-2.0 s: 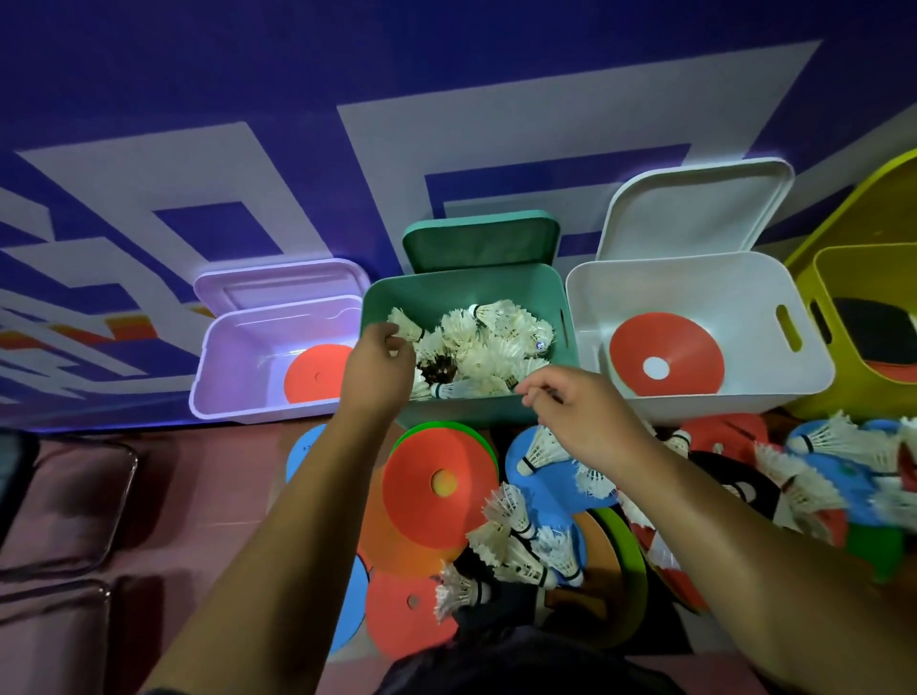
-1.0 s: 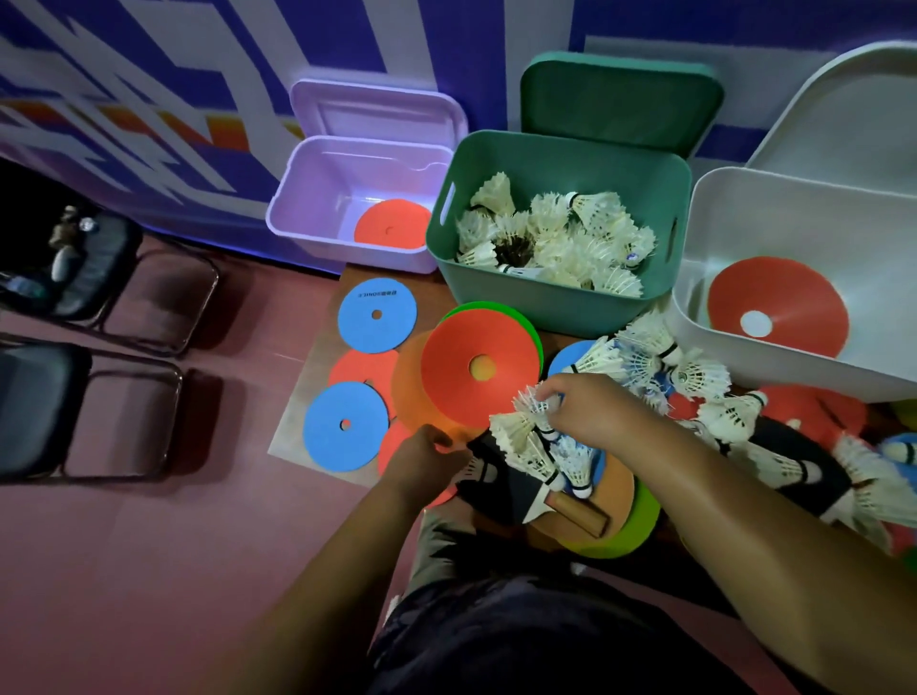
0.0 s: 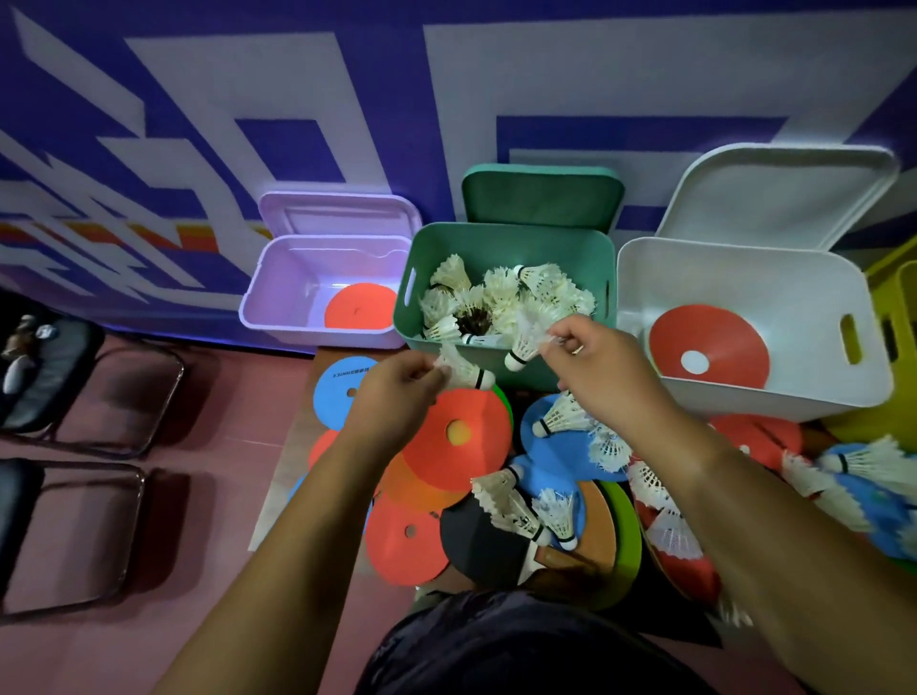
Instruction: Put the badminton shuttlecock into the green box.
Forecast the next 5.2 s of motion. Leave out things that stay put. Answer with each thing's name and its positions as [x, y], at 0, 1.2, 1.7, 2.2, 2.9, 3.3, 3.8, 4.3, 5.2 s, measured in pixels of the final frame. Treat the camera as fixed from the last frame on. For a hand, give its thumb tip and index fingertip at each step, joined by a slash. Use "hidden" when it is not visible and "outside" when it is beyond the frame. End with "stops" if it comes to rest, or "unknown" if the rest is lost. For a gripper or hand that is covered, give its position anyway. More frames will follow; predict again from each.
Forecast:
white feather shuttlecock: [463, 370] [464, 290] hidden hidden hidden hidden hidden hidden hidden
white feather shuttlecock: [494, 490] [494, 490] [494, 490] [507, 481] [496, 444] [476, 374] [452, 325] [444, 275] hidden
white feather shuttlecock: [557, 516] [557, 516] [557, 516] [557, 517] [560, 481] [535, 433] [575, 307] hidden hidden
left hand: [442, 365]/[438, 385] [441, 288]/[439, 289] [458, 400]/[472, 399] [495, 501]/[506, 491] [479, 450]/[486, 454] [453, 380]/[451, 364] [429, 327]/[426, 314] [417, 279]/[404, 264] [506, 484]/[490, 485]
right hand: [548, 344]/[545, 338] [573, 374]/[560, 372] [568, 417]/[555, 421] [565, 512]/[550, 497] [578, 460]/[572, 466] [557, 425]/[553, 430] [602, 318]/[590, 305] [578, 360]/[559, 357] [564, 422]/[577, 394]

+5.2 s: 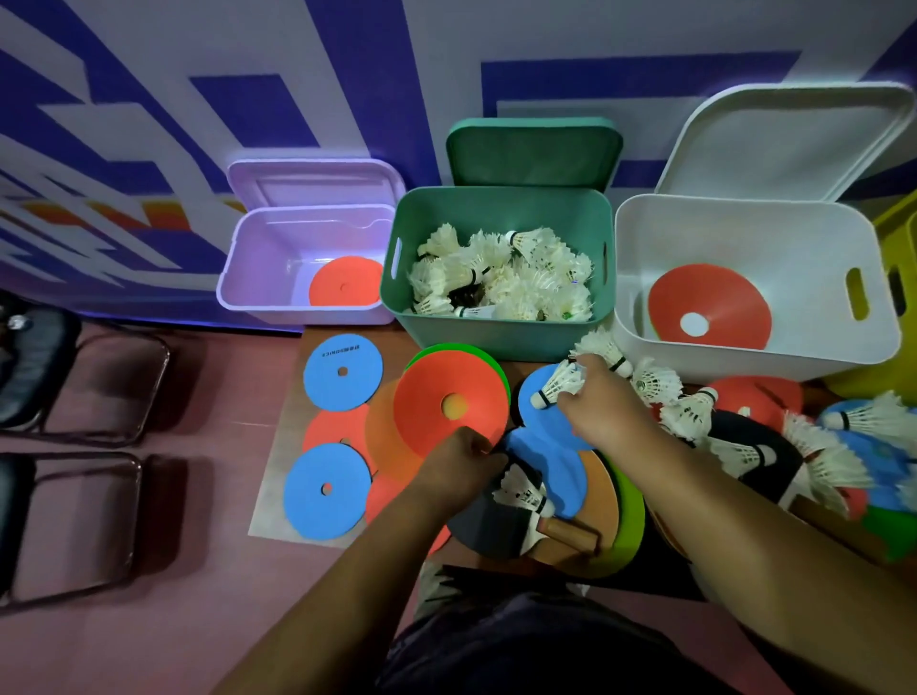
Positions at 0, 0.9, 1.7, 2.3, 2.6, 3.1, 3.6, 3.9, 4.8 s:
white feather shuttlecock: [521, 492] [498, 450] [481, 308] hidden hidden hidden hidden hidden hidden
white feather shuttlecock: [560, 381] [532, 372] [570, 234] stops
white feather shuttlecock: [602, 348] [602, 348] [602, 348] [602, 348] [602, 348] [602, 348] [610, 361] [599, 361] [528, 323]
white feather shuttlecock: [655, 451] [655, 451] [655, 451] [655, 451] [655, 451] [655, 451] [658, 449] [653, 449] [602, 342]
left hand: [506, 459]/[489, 460] [477, 444]/[474, 455] [453, 319]/[452, 313] [501, 315]/[505, 314] [521, 379]/[529, 384] [603, 371]/[566, 344] [602, 387]/[604, 389] [587, 387]/[588, 389] [499, 326]/[503, 340]
right hand: [563, 394]/[576, 364] [560, 376]/[554, 369] [587, 311]/[568, 306] [630, 352]/[610, 346] [656, 372]/[637, 365] [690, 433]/[683, 422] [691, 458]/[684, 445] [693, 457]/[691, 445] [637, 340]/[628, 354]

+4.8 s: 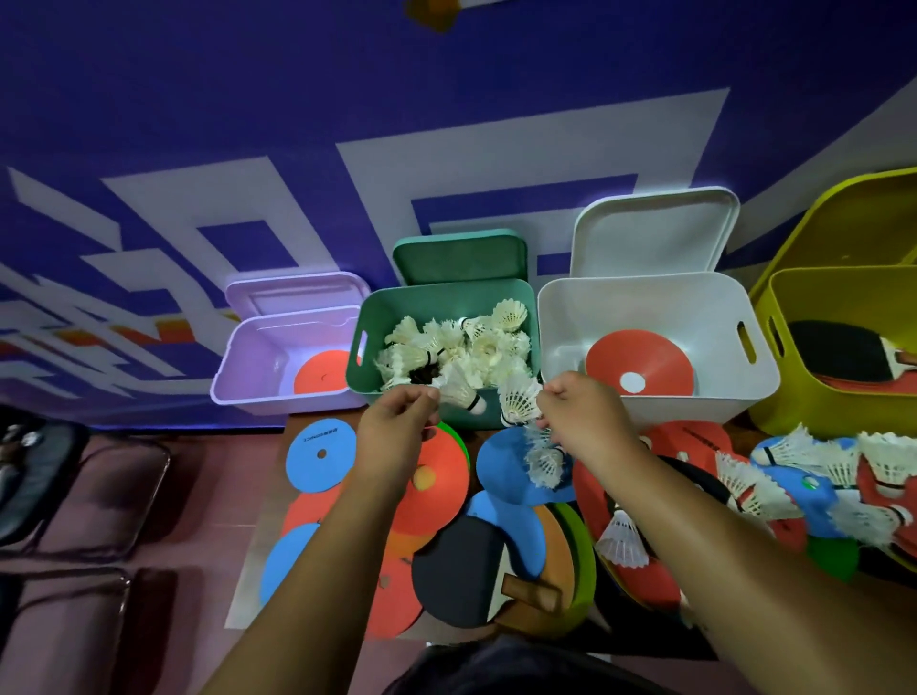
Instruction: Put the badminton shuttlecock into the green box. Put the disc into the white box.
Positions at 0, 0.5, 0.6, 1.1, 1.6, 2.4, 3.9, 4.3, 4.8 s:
white feather shuttlecock: [458, 388] [402, 381] [393, 375] [381, 361] [375, 369] [419, 354] hidden hidden hidden
white feather shuttlecock: [519, 398] [461, 366] [455, 363] [436, 347] [437, 371] hidden hidden hidden hidden
left hand: [432, 392]/[437, 404] [371, 374]/[377, 388] [365, 374]/[373, 387] [353, 372]/[358, 376] [349, 374]/[356, 380] [421, 379]/[429, 382] [353, 499]/[329, 482] [366, 496]/[358, 503] [348, 489]/[350, 485]
right hand: [546, 394]/[540, 406] [488, 364]/[480, 363] [482, 362]/[475, 358] [460, 349]/[457, 340] [460, 377]/[452, 378] [498, 402]/[483, 404] [448, 459]/[464, 421] [435, 464]/[445, 435] [427, 438]/[428, 443]

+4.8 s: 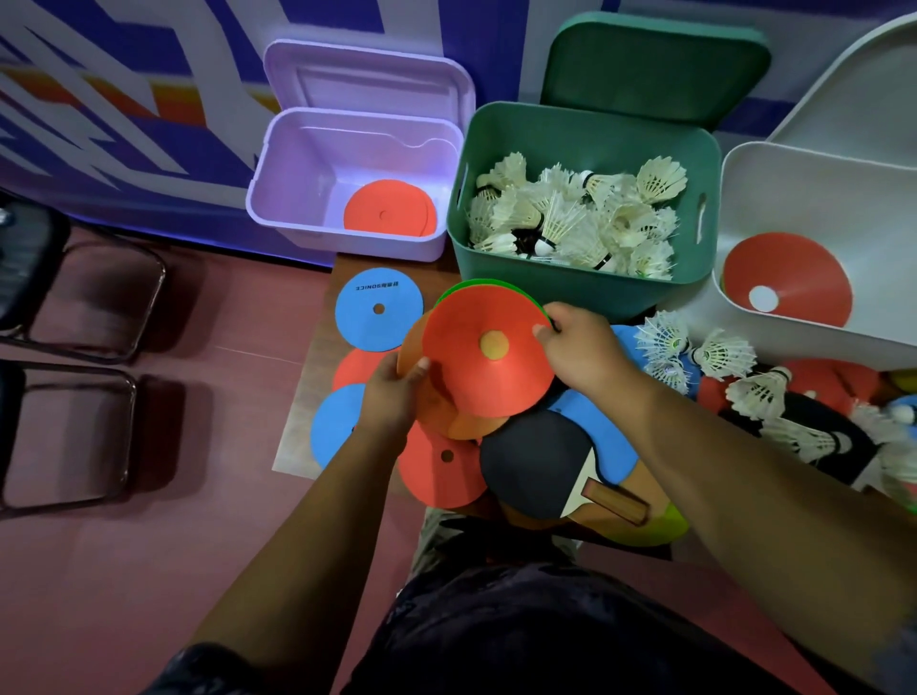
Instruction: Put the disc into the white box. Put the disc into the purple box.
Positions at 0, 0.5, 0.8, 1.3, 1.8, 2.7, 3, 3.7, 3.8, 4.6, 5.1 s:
stack of red, orange and green cone discs: [489, 348] [513, 337] [541, 334] [637, 313] [707, 314] [792, 280] stops
flat blue disc: [338, 424] [338, 424] [338, 424] [338, 424] [338, 424] [338, 424] [338, 424] [338, 424] [338, 424] [361, 437] [351, 409]
flat red disc: [360, 370] [360, 370] [360, 370] [360, 370] [360, 370] [360, 370] [360, 370] [360, 370] [360, 370] [382, 379] [367, 368]
left hand: [426, 360]/[425, 356] [445, 329]/[444, 336] [494, 288]/[486, 309] [684, 202]/[688, 241] [794, 250]/[803, 262] [741, 296]/[727, 280] [665, 315]/[665, 319] [374, 415]/[379, 408] [352, 426]/[352, 418] [340, 445]/[332, 439] [328, 397]/[315, 389]
right hand: [538, 323]/[534, 328] [557, 305]/[560, 298] [601, 307]/[603, 288] [749, 320]/[749, 294] [870, 359]/[858, 342] outside/[903, 315] [849, 327]/[828, 322] [526, 370]/[512, 378] [495, 378]/[484, 388] [402, 380]/[416, 360] [397, 387]/[409, 387]

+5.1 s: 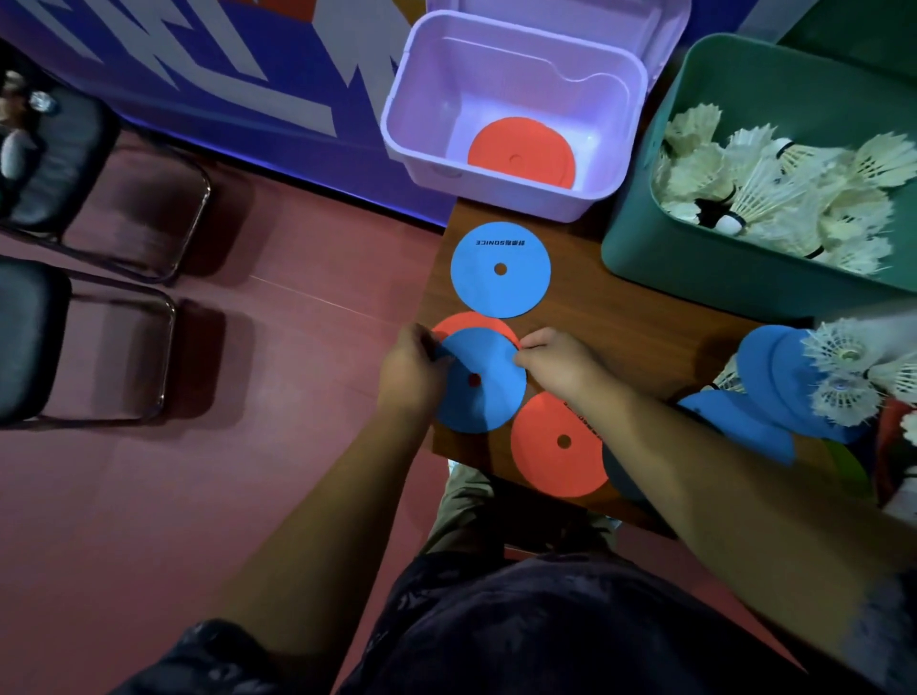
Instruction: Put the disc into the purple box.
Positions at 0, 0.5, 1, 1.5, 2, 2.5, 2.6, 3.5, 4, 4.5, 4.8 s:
flat blue disc: [476, 380] [473, 376] [477, 338] [500, 287] [498, 299] [492, 345] [492, 356] [556, 310] [533, 319] [525, 256] [529, 138]
flat red disc: [474, 332] [479, 328] [475, 292] [490, 236] [501, 245] [489, 284] [495, 293] [579, 313] [552, 321] hidden hidden
flat red disc with black lettering: [563, 441] [562, 442] [546, 396] [573, 324] [562, 331] [547, 328] [539, 332] [555, 322] [533, 327] [531, 251] [537, 138]
flat blue disc with black lettering: [500, 269] [500, 269] [500, 269] [517, 260] [534, 250] [513, 277] [518, 281] [582, 306] [554, 318] hidden hidden
left hand: [443, 362]/[431, 352] [464, 363]/[427, 332] [464, 330]/[459, 313] [490, 270]/[469, 269] [492, 284]/[463, 271] [491, 330]/[504, 298] [496, 344]/[513, 310] [552, 328]/[542, 307] [521, 333]/[505, 300] [489, 253]/[501, 225] [494, 123]/[496, 118]
right hand: [527, 362]/[534, 363] [570, 441]/[560, 394] [569, 371]/[567, 366] [612, 328]/[610, 318] [603, 319]/[603, 311] [576, 302]/[574, 292] [566, 305]/[562, 295] [607, 330]/[617, 321] [597, 332]/[592, 322] [618, 233]/[623, 226] [631, 125]/[630, 103]

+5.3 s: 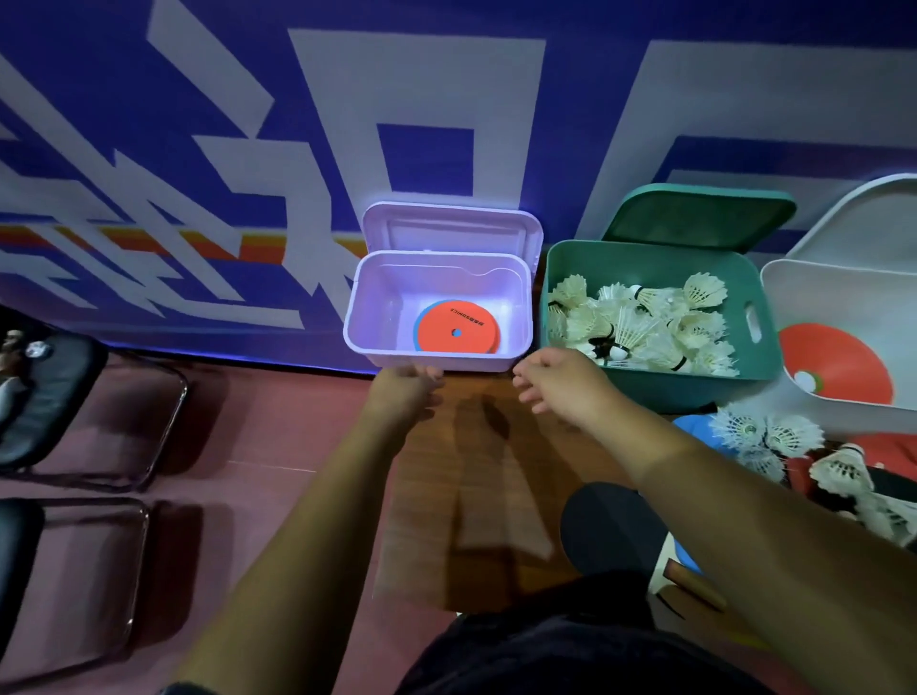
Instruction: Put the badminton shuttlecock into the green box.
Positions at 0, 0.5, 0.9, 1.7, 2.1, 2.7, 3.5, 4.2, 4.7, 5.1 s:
white feather shuttlecock: [739, 427] [739, 427] [739, 427] [746, 426] [740, 425] [706, 351] hidden hidden hidden hidden
white feather shuttlecock: [759, 466] [759, 466] [759, 466] [778, 458] hidden hidden hidden hidden hidden hidden
white feather shuttlecock: [792, 436] [792, 436] [792, 436] [798, 434] [777, 426] [754, 422] [746, 429] [752, 352] hidden hidden
left hand: [436, 379]/[439, 379] [569, 431]/[575, 435] [698, 479]/[708, 484] [774, 465]/[770, 459] [804, 449]/[777, 444] [755, 370]/[736, 389] [628, 334]/[620, 332] [610, 337]/[612, 331] [762, 429]/[772, 438] [870, 505]/[869, 499]
right hand: [530, 368]/[517, 375] [702, 426]/[685, 425] [873, 506]/[847, 501] [856, 472]/[819, 440] [830, 459]/[817, 454] [784, 464]/[765, 452] [780, 444]/[778, 455] [801, 351]/[778, 359] [899, 436]/[871, 432] outside

